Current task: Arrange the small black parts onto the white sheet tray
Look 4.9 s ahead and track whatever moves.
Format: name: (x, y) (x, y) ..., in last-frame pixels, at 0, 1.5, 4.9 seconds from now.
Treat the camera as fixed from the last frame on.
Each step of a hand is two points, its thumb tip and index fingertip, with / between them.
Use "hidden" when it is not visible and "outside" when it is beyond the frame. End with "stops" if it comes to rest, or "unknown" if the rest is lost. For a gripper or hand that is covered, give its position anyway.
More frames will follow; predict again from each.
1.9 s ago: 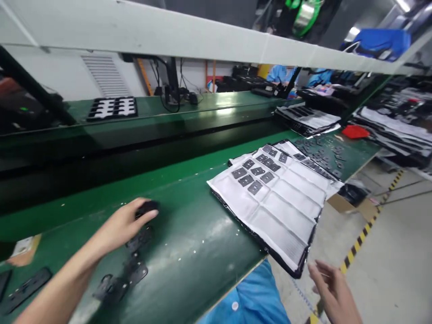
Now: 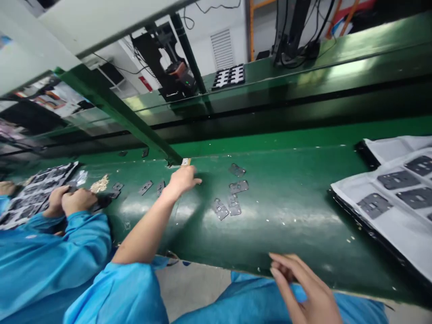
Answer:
right hand: (267, 263)/(260, 254) outside unknown

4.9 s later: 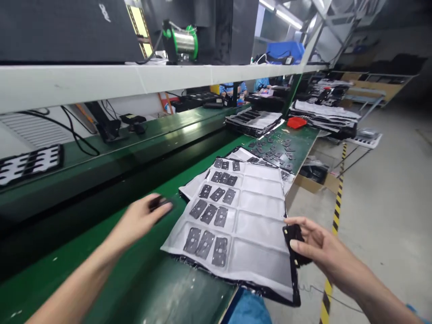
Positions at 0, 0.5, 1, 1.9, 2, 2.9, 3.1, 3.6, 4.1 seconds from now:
small black plate: (159, 203) hidden hidden (261, 172) (261, 172) (251, 168) (249, 170) hidden hidden
small black plate: (296, 245) (274, 173) (269, 174) (267, 169) (267, 169) (270, 170) (269, 173) (268, 174) hidden
left hand: (172, 200)/(166, 209) (261, 167)/(256, 163) (259, 169)/(255, 165) (259, 171)/(257, 165) (256, 170)/(258, 166) (250, 170)/(255, 166) (250, 170)/(255, 165) (263, 158)/(257, 161) (277, 161)/(270, 170)
right hand: (290, 238)/(284, 224) (273, 163)/(275, 164) (268, 164)/(271, 164) (261, 167)/(263, 166) (261, 168)/(262, 166) (262, 168)/(263, 167) (263, 167)/(265, 166) (265, 169)/(267, 167) (275, 168)/(277, 168)

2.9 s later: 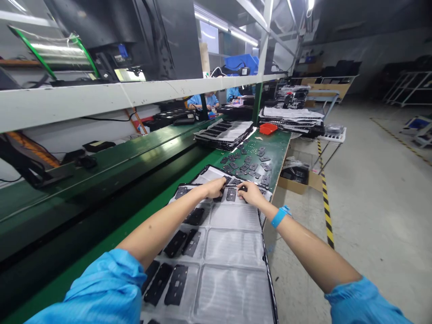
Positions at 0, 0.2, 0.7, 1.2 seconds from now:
left hand: (219, 196)/(224, 189) (219, 195)/(225, 189) (230, 180)/(226, 183) (246, 181)/(241, 192)
right hand: (234, 190)/(236, 188) (235, 188)/(238, 185) (237, 190)/(240, 187) (248, 187)/(251, 186)

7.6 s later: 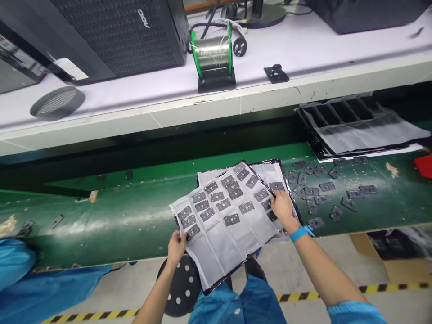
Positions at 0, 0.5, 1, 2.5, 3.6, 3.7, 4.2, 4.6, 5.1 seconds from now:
white sheet tray: (226, 219) (222, 216) (227, 210) (235, 200) stops
small black plate: hidden hidden hidden (259, 201) (233, 219) stops
small black plate: hidden hidden hidden hidden (303, 189) (303, 189) (304, 178) (230, 224) (216, 215)
small black plate: hidden hidden hidden hidden hidden (319, 203) (334, 210) (255, 245) (220, 229)
left hand: (186, 229)/(183, 235) (179, 225)/(177, 225) (187, 204)/(184, 206) (256, 201)/(261, 202) (284, 204)/(284, 205) (297, 198)/(298, 200) (308, 190)/(309, 192) (227, 228)/(227, 227) (215, 214)/(215, 211)
right hand: (266, 194)/(270, 190) (273, 200)/(276, 197) (280, 205)/(283, 202) (322, 231)/(320, 228) (304, 209)/(303, 204) (314, 205)/(314, 200) (333, 209)/(330, 209) (263, 245)/(253, 243) (220, 231)/(216, 227)

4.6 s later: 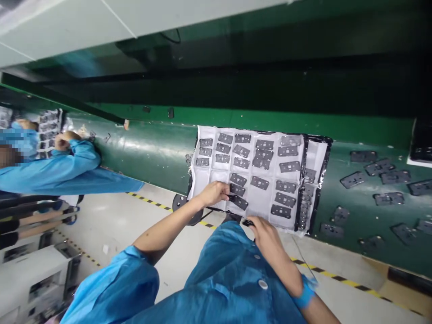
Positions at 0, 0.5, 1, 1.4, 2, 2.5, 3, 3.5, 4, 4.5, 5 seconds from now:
small black plate: (230, 193) (222, 179) (218, 177) stops
small black plate: (247, 222) (221, 193) (216, 188) (221, 189) stops
small black plate: hidden hidden hidden hidden (380, 190) (264, 193) (261, 195) hidden hidden hidden (260, 194)
small black plate: hidden hidden hidden hidden (353, 222) (265, 218) (253, 210) (257, 208) stops
small black plate: hidden hidden hidden hidden hidden hidden hidden (379, 160) (380, 159) (402, 184) (200, 186)
small black plate: hidden hidden hidden hidden hidden (331, 232) (331, 232) (331, 232) (336, 237) (352, 250) (234, 214)
left hand: (226, 197)/(225, 196) (220, 179)/(221, 176) (215, 179)/(218, 178) (271, 185)/(270, 184) (363, 188)/(362, 186) (256, 195)/(257, 197) (255, 200)/(259, 197) (275, 201)/(274, 201) (363, 164)/(368, 154) (376, 185)/(380, 184) (198, 186)/(203, 186)
right hand: (254, 227)/(245, 220) (219, 195)/(217, 190) (213, 192)/(214, 188) (298, 211)/(296, 205) (354, 221)/(349, 219) (271, 221)/(264, 216) (255, 214)/(253, 206) (283, 222)/(283, 213) (331, 236)/(336, 235) (350, 248)/(342, 247) (235, 216)/(231, 213)

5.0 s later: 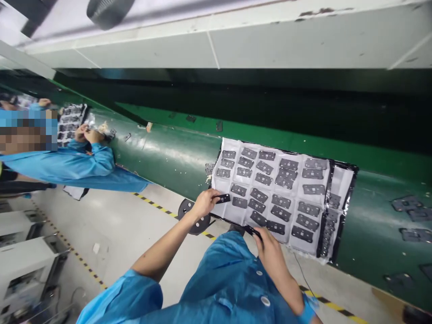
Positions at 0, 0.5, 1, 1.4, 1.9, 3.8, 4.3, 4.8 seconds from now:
small black plate: (223, 198) (219, 204) (216, 211) (214, 206) (221, 187) stops
small black plate: (254, 231) (232, 214) (232, 214) (232, 214) (232, 214) (232, 214) hidden hidden
small black plate: hidden hidden hidden hidden hidden (235, 201) (221, 200) (222, 194)
small black plate: hidden hidden hidden hidden hidden (306, 256) (223, 220) (218, 208)
left hand: (219, 198)/(224, 198) (216, 204)/(220, 202) (213, 210)/(217, 210) (209, 205)/(213, 204) (217, 186)/(220, 183) (234, 205)/(238, 201) (215, 201)/(218, 198) (217, 198)/(219, 192)
right hand: (257, 234)/(252, 229) (243, 208)/(240, 200) (238, 204)/(237, 198) (237, 212)/(233, 202) (236, 214)/(234, 206) (295, 258)/(298, 248) (227, 227)/(222, 217) (215, 212)/(216, 205)

